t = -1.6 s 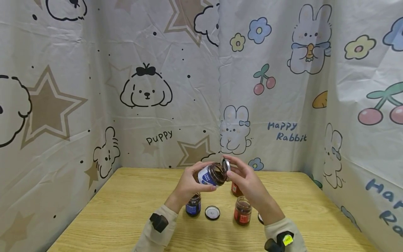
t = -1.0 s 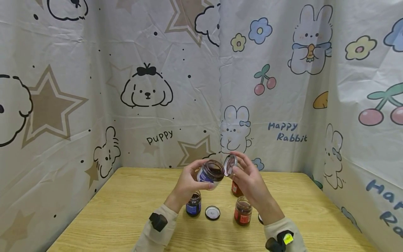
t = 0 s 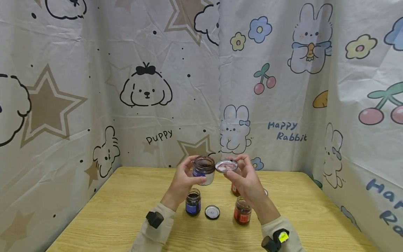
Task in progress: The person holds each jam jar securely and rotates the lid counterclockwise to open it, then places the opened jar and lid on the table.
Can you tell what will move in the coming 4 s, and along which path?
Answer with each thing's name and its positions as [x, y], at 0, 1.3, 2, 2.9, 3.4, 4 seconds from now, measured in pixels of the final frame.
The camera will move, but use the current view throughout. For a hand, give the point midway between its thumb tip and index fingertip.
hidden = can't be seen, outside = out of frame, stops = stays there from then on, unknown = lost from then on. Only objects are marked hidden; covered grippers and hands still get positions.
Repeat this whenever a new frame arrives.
blue-labeled jar of dark jam: [203, 171] [194, 161] [194, 171] [192, 180] stops
jar lid with jam-stained inside: [227, 166] [217, 160] [212, 173] [215, 186] stops
left hand: [204, 167] [192, 156] [192, 165] [191, 175] stops
right hand: [230, 165] [214, 155] [210, 167] [213, 180] [214, 182] [213, 186]

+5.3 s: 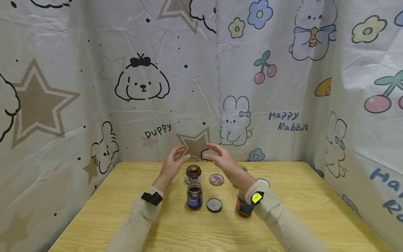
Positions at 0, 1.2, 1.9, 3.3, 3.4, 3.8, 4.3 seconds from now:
left hand: [187, 149] [203, 164] [206, 166] [207, 169] unknown
right hand: [205, 148] [221, 165] [223, 167] [224, 167] unknown

